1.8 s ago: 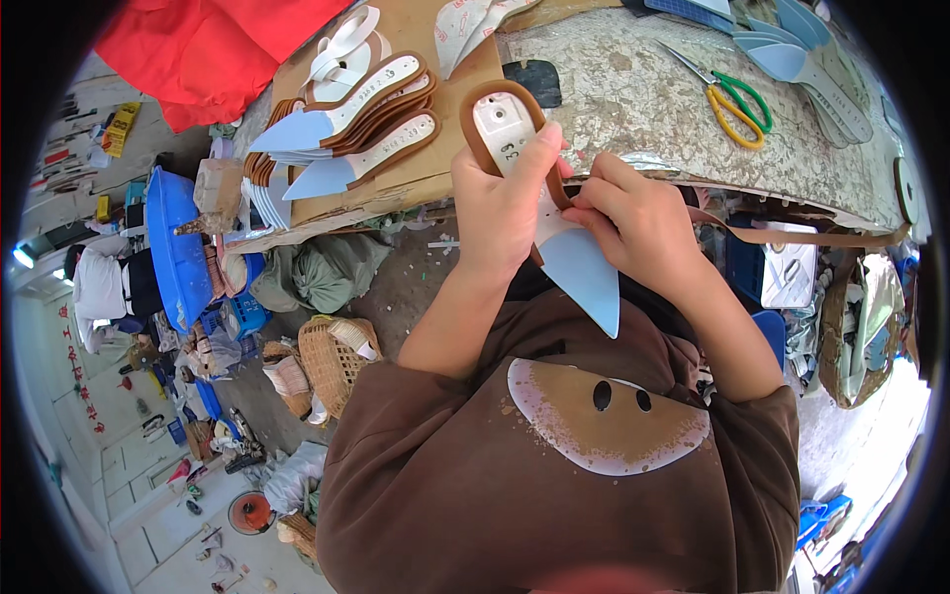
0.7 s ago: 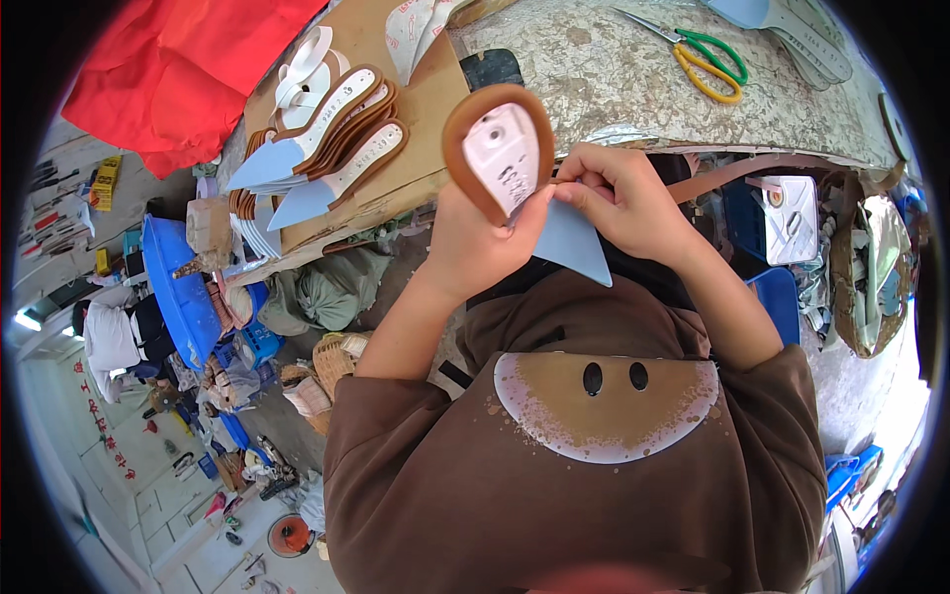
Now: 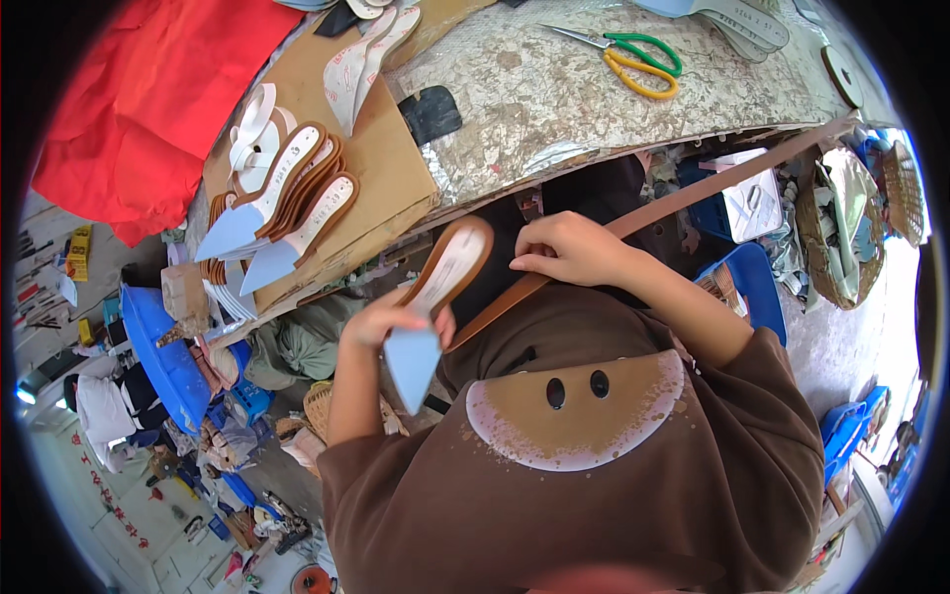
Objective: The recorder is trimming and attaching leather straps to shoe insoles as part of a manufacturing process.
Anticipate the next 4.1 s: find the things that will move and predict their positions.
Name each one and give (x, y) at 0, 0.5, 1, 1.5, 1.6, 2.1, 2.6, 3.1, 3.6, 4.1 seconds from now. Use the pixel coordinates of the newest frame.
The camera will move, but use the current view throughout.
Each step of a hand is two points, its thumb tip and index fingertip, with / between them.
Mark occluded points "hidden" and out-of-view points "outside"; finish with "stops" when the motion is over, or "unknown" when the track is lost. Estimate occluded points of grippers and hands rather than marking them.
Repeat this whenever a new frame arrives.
blue-tipped white insole: (430, 304) (376, 233) (434, 266) (384, 254) (393, 247) (460, 238) (314, 232) (287, 208) (287, 177) (287, 177)
blue-tipped white insole: (353, 71) (353, 71) (353, 71) (353, 71) (353, 71) (353, 71) (353, 71) (353, 71) (353, 71) (389, 84)
blue-tipped white insole: (374, 62) (374, 62) (374, 62) (374, 62) (374, 62) (374, 62) (374, 62) (374, 62) (374, 62) (415, 77)
green and yellow scissors: (619, 55) (621, 51) (535, 265) (618, 187) (602, 104) (612, 74) stops
long brown leather strap: (653, 211) (486, 277) (538, 225) (515, 245) stops
left hand: (420, 324)/(438, 325) (371, 225)/(405, 226) (431, 221)/(408, 202) (412, 227)/(400, 210) (419, 226)/(411, 212) (400, 236)/(443, 210) (365, 168)/(306, 148) (331, 141)/(273, 126) (378, 84)/(313, 53) (407, 116)/(364, 74)
right hand: (525, 257)/(536, 253) (661, 60)/(643, 36) (535, 321)/(528, 238) (596, 195)/(596, 160) (620, 117)/(625, 90) (509, 231)/(540, 234) (540, 203)/(555, 212) (535, 183)/(550, 192) (526, 200)/(540, 204) (551, 168)/(564, 158)

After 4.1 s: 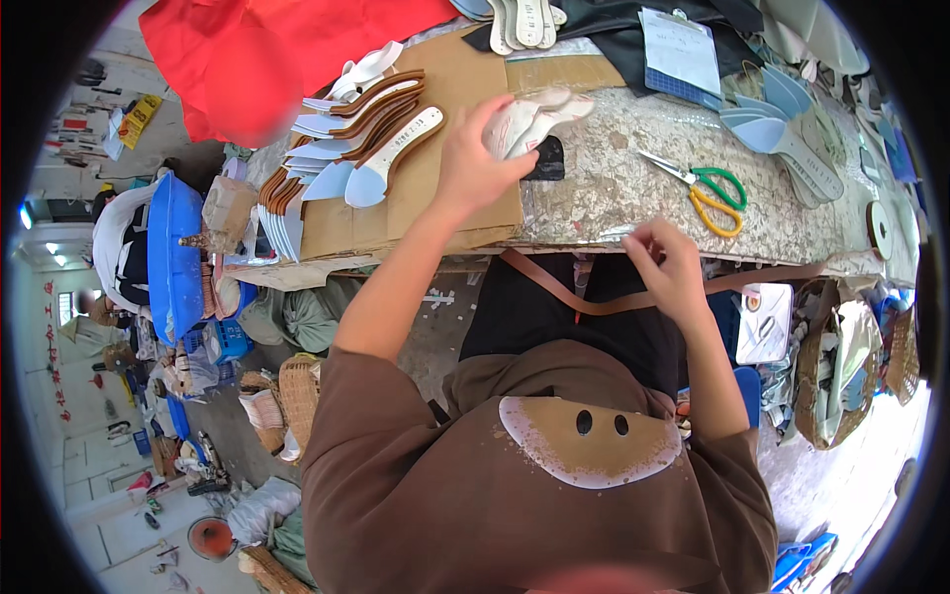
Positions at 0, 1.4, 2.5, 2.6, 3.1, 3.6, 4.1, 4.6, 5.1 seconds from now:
blue-tipped white insole: (522, 119) (529, 180) (543, 160) (565, 174) (579, 181) (582, 188) (564, 182) (607, 191) (641, 209)
long brown leather strap: (631, 301) (631, 301) (584, 205) (605, 236) (629, 209) (640, 206) (573, 166) (619, 177) (723, 248)
left hand: (525, 152)/(504, 100) (495, 161)/(443, 137) (515, 153)/(505, 156) (547, 168)/(538, 170) (547, 175)/(544, 145) (551, 186)/(552, 180) (565, 168)/(567, 167) (598, 186)/(606, 182) (635, 217)/(610, 203)
right hand: (623, 242)/(635, 237) (556, 123)/(577, 107) (597, 201)/(591, 192) (585, 174)/(581, 145) (568, 160)/(558, 153) (585, 167)/(589, 162) (599, 177)/(603, 171) (627, 187)/(632, 180) (656, 203)/(673, 194)

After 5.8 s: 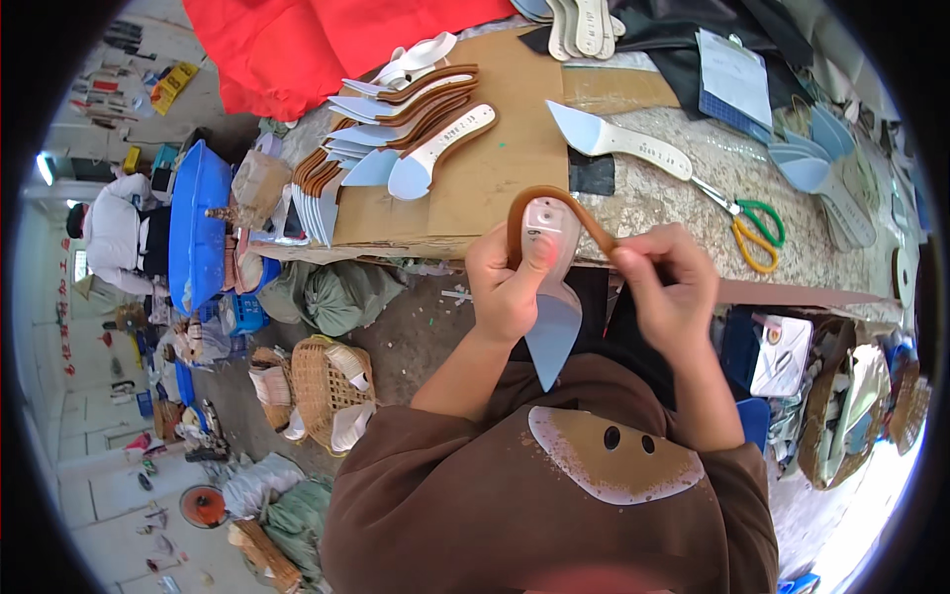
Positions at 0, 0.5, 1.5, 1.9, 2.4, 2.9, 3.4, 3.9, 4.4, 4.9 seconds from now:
blue-tipped white insole: (549, 285) (560, 270) (613, 277) (607, 284) (565, 296) (621, 264) (466, 330) (497, 222) (576, 350) (526, 261)
green and yellow scissors: (741, 221) (741, 221) (741, 221) (741, 221) (741, 221) (741, 221) (739, 214) (761, 279) (620, 330) (743, 241)
long brown leather strap: (601, 235) (653, 210) (748, 300) (751, 295) (767, 325) (771, 308) (680, 349) (657, 292) (713, 298) (703, 293)
left hand: (555, 243)/(558, 243) (581, 231)/(574, 238) (627, 203)/(634, 196) (627, 217)/(628, 227) (615, 292)/(618, 268) (644, 298)/(660, 279) (469, 334)/(483, 340) (503, 216)/(526, 219) (576, 290)/(585, 276) (566, 265)/(562, 245)
right hand: (619, 251)/(625, 247) (665, 196)/(668, 199) (629, 232)/(642, 229) (624, 286)/(637, 281) (660, 286)/(641, 272) (644, 274)/(652, 273) (753, 231)/(754, 210) (767, 305)/(776, 271) (595, 352)/(610, 306) (738, 253)/(751, 237)

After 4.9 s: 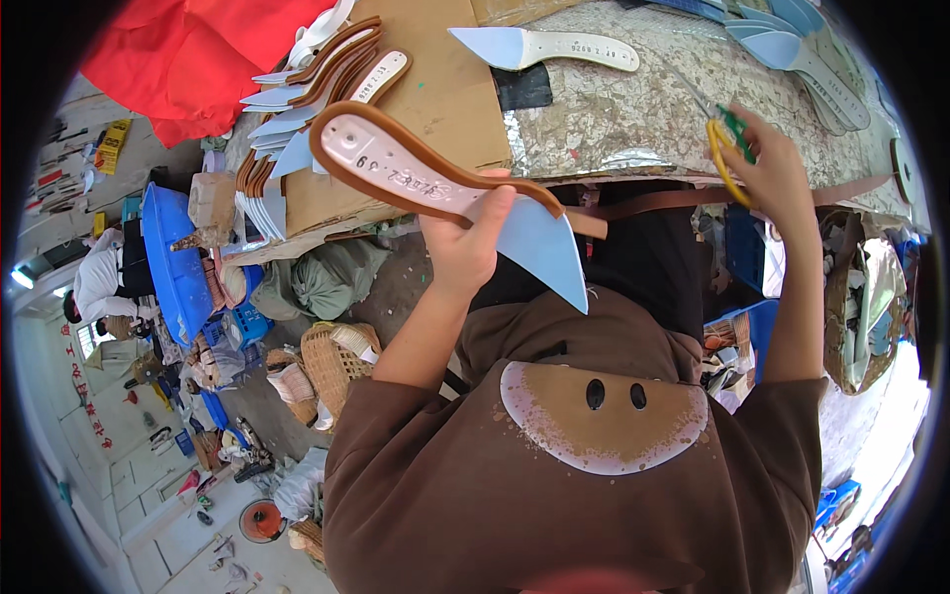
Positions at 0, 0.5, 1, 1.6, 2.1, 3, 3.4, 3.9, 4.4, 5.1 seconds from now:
blue-tipped white insole: (468, 200) (489, 247) (452, 115) (349, 108) stops
blue-tipped white insole: (543, 46) (543, 46) (543, 46) (543, 46) (543, 46) (588, 101) (584, 102) (591, 109) (579, 103) (612, 122)
green and yellow scissors: (718, 131) (731, 100) stops
long brown leather strap: (683, 198) (683, 198) (683, 198) (709, 198) (784, 196) (668, 154) (665, 148) (670, 152) (678, 187) (716, 194)
left hand: (507, 195)/(498, 174) (518, 240)/(506, 225) (442, 96)/(451, 112) (583, 78)/(590, 56) (652, 217)/(660, 207) (537, 104)/(541, 85) (544, 94)/(537, 64) (553, 99)/(551, 95) (571, 81)/(570, 80) (613, 108)/(618, 99)
right hand: (717, 147)/(729, 127) (544, 241)/(561, 253) (555, 244)/(569, 243) (602, 241)/(616, 225) (697, 198)/(682, 165) (578, 61)/(572, 51) (573, 79)/(562, 70) (587, 75)/(590, 69) (605, 96)/(609, 88) (669, 123)/(668, 112)

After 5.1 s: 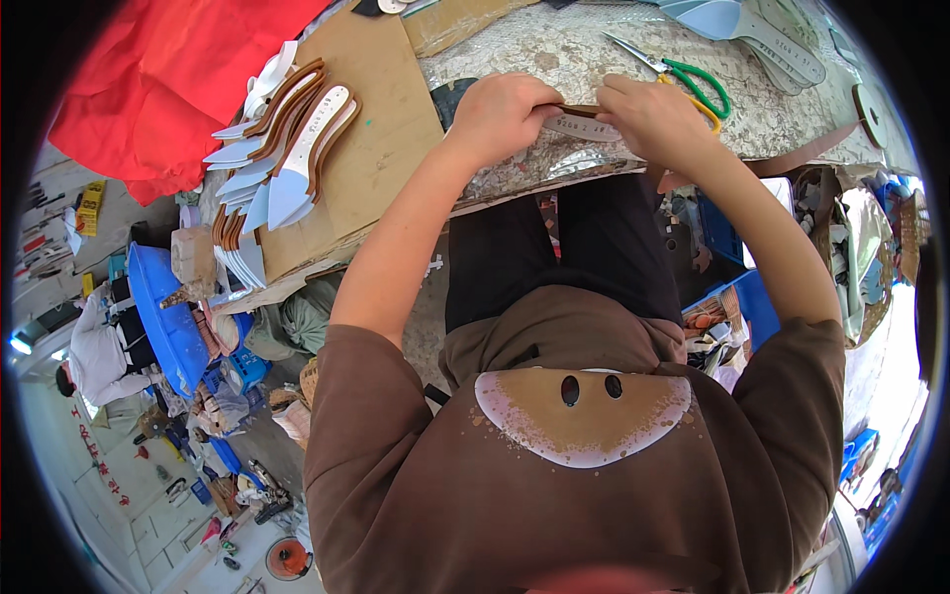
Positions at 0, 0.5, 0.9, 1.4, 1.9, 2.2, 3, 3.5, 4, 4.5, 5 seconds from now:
blue-tipped white insole: (557, 125) (607, 162) (419, 273) (384, 265) (469, 245) (498, 240) (503, 230) (404, 303) (383, 230) (496, 324) (491, 327)
green and yellow scissors: (674, 79) (674, 79) (674, 79) (674, 79) (674, 79) (674, 79) (674, 79) (673, 77) (625, 174) (542, 266) (549, 271)
long brown leather strap: (668, 180) (770, 162) (555, 169) (661, 162) (686, 161) (693, 159) (710, 191) (639, 251) (571, 204) (644, 189) (648, 188)
left hand: (553, 112)/(557, 101) (591, 177)/(563, 156) (454, 234)/(443, 223) (364, 191)/(382, 166) (459, 159)/(474, 166) (525, 222)/(522, 207) (534, 247)/(542, 197) (405, 320)/(419, 314) (411, 217)/(423, 209) (503, 255)/(494, 248) (492, 254)/(494, 249)
right hand: (613, 115)/(610, 104) (631, 140)/(669, 154) (553, 169)/(547, 163) (414, 193)/(425, 183) (516, 220)/(527, 207) (536, 220)/(540, 207) (544, 210)/(552, 208) (649, 113)/(650, 93) (622, 188)/(619, 147) (538, 303)/(534, 235) (535, 313)/(543, 237)

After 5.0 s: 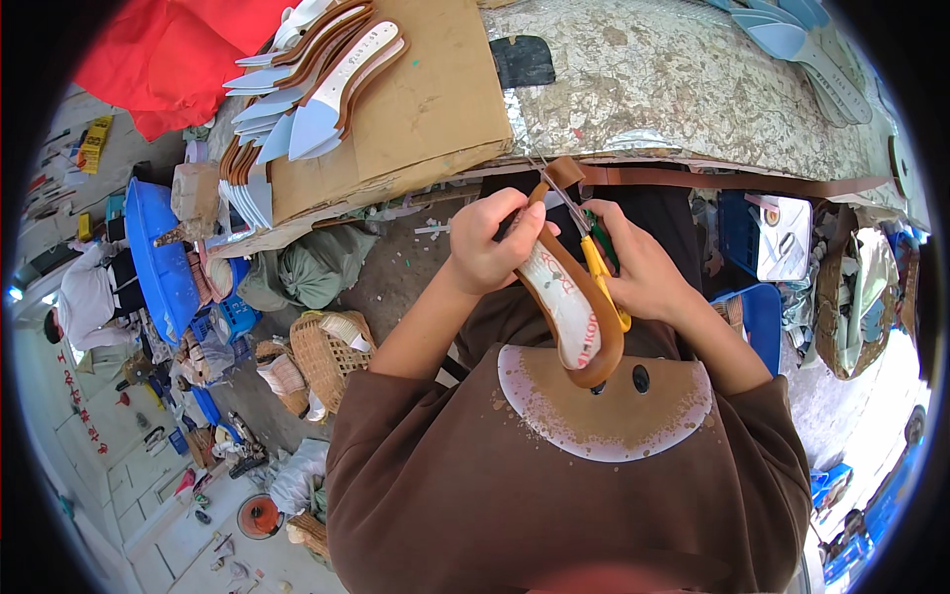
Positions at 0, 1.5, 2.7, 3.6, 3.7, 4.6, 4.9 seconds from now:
blue-tipped white insole: (561, 290) (513, 185) (376, 88) stops
green and yellow scissors: (588, 245) (686, 59) stops
long brown leather strap: (698, 180) (778, 175) (778, 175) (778, 175) (778, 175) (765, 179) (744, 203)
blue-tipped white insole: hidden hidden hidden (523, 11) (536, 13) (564, 70) (574, 76)
left hand: (541, 215)/(550, 210) (535, 168)/(532, 176) outside (556, 20)/(540, 39) (565, 24)/(541, 21) (595, 211)/(594, 191) (521, 192)/(538, 176)
right hand: (571, 286)/(588, 209) (613, 184)/(581, 213) (663, 84)/(666, 52) outside outside (608, 100)/(614, 76) (615, 217)/(623, 201)

